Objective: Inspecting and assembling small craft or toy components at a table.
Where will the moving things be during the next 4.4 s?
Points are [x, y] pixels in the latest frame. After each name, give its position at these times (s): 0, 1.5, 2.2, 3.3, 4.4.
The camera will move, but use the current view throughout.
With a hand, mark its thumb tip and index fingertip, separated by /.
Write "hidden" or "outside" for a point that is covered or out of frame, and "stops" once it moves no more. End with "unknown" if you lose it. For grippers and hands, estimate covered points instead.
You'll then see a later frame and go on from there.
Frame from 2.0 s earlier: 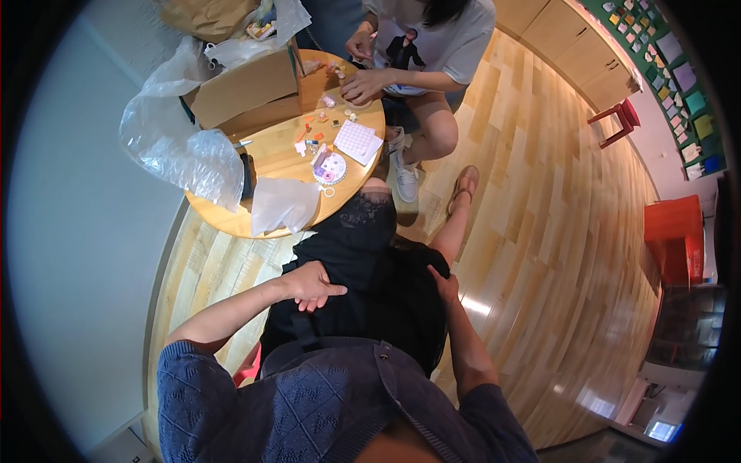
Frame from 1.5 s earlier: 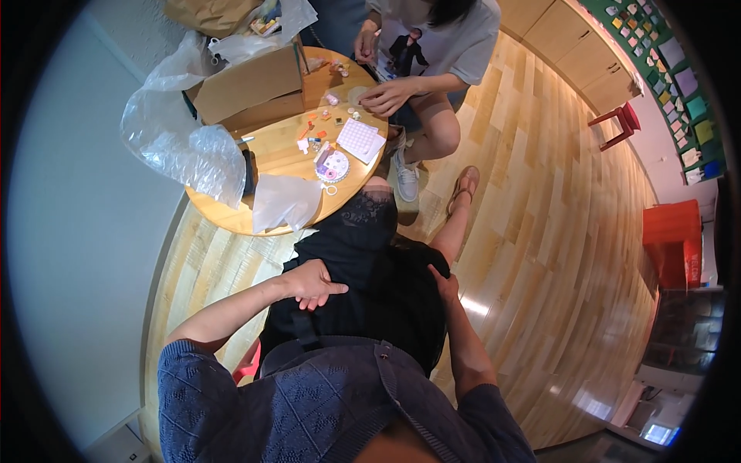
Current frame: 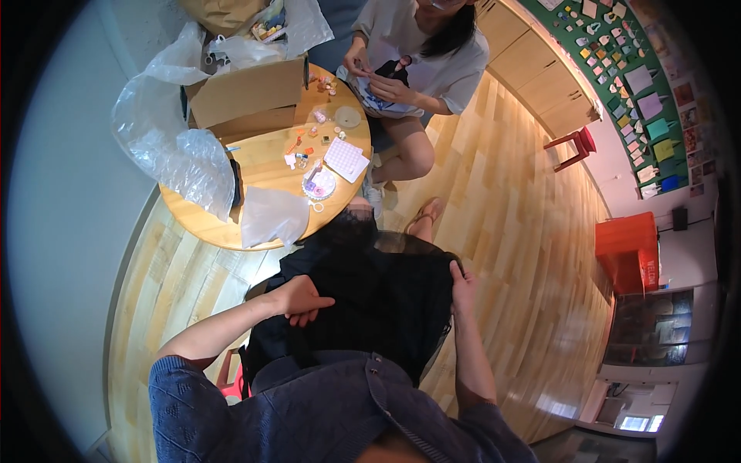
left hand: [332, 302]/[308, 320] [328, 305]/[301, 319] [327, 303]/[300, 318] [312, 138]/[326, 134] [286, 156]/[302, 149]
right hand: [454, 263]/[446, 263] [437, 247]/[441, 255] [431, 242]/[435, 251] stops

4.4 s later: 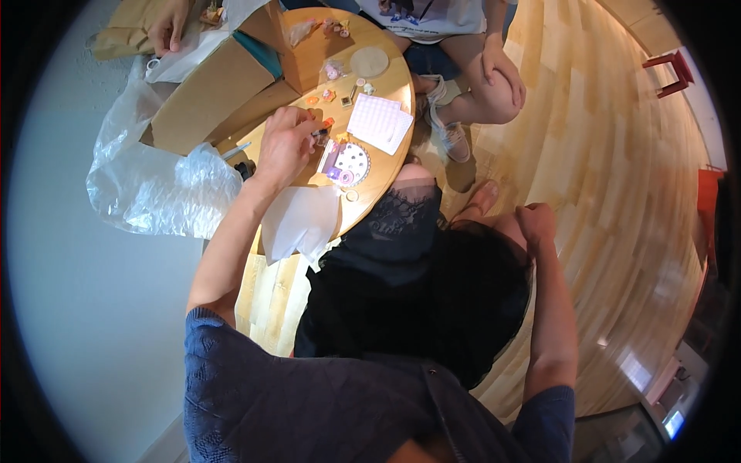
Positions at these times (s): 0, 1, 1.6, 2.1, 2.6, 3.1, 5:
left hand: [302, 139]/[320, 125] [358, 59]/[351, 59] [369, 327]/[334, 331] [373, 323]/[333, 332] [375, 320]/[336, 331] stops

